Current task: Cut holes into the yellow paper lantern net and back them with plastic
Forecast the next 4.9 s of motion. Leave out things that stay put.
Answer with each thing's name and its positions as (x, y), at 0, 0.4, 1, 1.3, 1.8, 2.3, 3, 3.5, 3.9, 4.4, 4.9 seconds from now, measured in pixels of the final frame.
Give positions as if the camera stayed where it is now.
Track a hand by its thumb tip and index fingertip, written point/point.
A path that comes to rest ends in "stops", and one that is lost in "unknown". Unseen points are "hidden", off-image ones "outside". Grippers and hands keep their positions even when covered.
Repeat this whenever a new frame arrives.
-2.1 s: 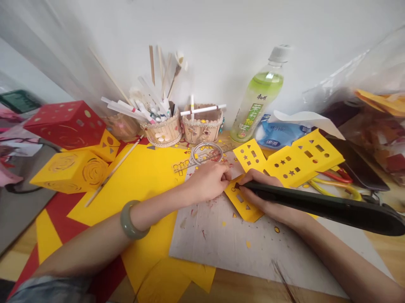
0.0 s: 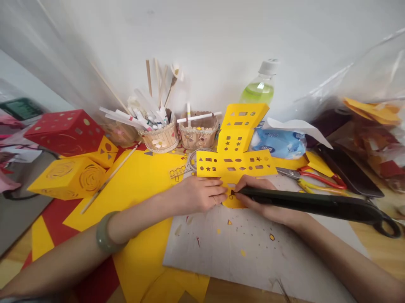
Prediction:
yellow paper lantern net: (233, 163) (232, 164) (229, 165) (228, 164) (222, 164) (212, 166) (202, 185) (201, 178) (201, 178) (199, 179) (198, 197)
black craft knife: (310, 203) (304, 203) (311, 200) (309, 197) (310, 213) (305, 213) (309, 203) (309, 205) (304, 211) (307, 213) (312, 196)
left hand: (218, 198)/(226, 197) (218, 197)/(225, 196) (227, 205)/(227, 202) (218, 182)/(221, 183) (201, 166)/(200, 162) (195, 172)/(192, 170) (197, 230)/(177, 238) (219, 208)/(227, 204) (218, 209)/(227, 204) (218, 211)/(227, 204) (223, 206)/(226, 207)

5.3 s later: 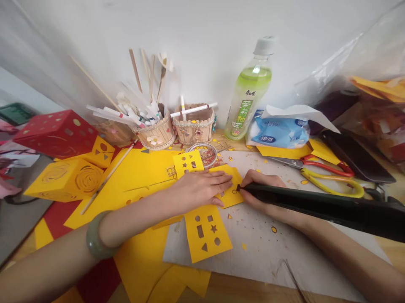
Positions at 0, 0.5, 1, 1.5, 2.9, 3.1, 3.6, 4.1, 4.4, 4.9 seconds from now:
yellow paper lantern net: (197, 200) (198, 205) (202, 212) (201, 213) (201, 212) (201, 213) (201, 216) (200, 212) stops
black craft knife: (321, 205) (316, 190) (322, 189) (319, 186) (310, 199) (308, 197) (324, 188) (324, 187) (323, 187) (328, 185)
left hand: (223, 205)/(232, 185) (223, 205)/(230, 184) (229, 203)/(229, 182) (232, 202)/(231, 182) (229, 200)/(231, 183) (228, 201)/(231, 183) (231, 195)/(228, 184) (237, 185)/(230, 189) stops
right hand: (243, 192)/(247, 193) (241, 189)/(245, 191) (242, 186)/(244, 186) (241, 186)/(243, 187) (242, 187)/(246, 188) (243, 187)/(245, 187) (245, 182)/(247, 184) (245, 185)/(248, 186) stops

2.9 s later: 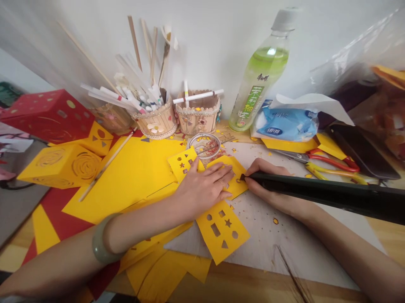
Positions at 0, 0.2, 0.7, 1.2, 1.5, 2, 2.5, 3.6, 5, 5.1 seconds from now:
yellow paper lantern net: (204, 202) (204, 203) (203, 206) (203, 202) (205, 203) (204, 202) (202, 202) (203, 198) (248, 180) (257, 181)
black craft knife: (323, 192) (318, 189) (349, 182) (358, 181) (354, 180) (358, 177) (347, 173) hidden outside outside
left hand: (232, 191)/(234, 174) (231, 192)/(234, 175) (234, 186)/(231, 176) (241, 176)/(234, 180) (241, 177)/(235, 180) (242, 176)/(234, 180) (238, 176)/(231, 181) (170, 121)/(177, 120) (226, 131)/(233, 129) (231, 131)/(241, 127)
right hand: (246, 179)/(250, 180) (247, 179)/(249, 178) (249, 174)/(252, 175) (250, 176)/(253, 178) (250, 176)/(253, 178) (251, 177)/(253, 178) (249, 177)/(253, 178) (273, 151)/(271, 152) unknown

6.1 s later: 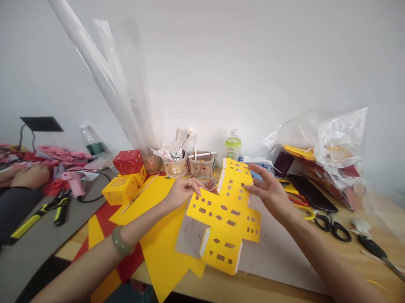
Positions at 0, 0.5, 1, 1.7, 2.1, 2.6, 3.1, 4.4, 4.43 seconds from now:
yellow paper lantern net: (228, 215) (231, 213) (230, 212) (225, 192) (229, 209) (231, 201) (230, 202) (227, 204) (227, 205)
clear plastic sheet: hidden hidden hidden hidden hidden (353, 159) hidden (376, 215) (382, 212)
plastic bag of paper scraps: (326, 160) (326, 160) (326, 160) (326, 160) (326, 160) (320, 150) hidden (309, 179) (309, 179)
left hand: (204, 189)/(200, 197) (201, 191)/(206, 188) (211, 201)/(209, 195) (216, 223)/(229, 225) (231, 248)/(236, 226) (232, 239)/(238, 219) (227, 240)/(236, 222) (226, 242)/(232, 222) (225, 245)/(231, 223)
right hand: (245, 184)/(247, 167) (249, 184)/(258, 162) (248, 181)/(254, 166) (272, 172)/(274, 166) (314, 163)/(320, 157) (311, 156)/(335, 141) unknown

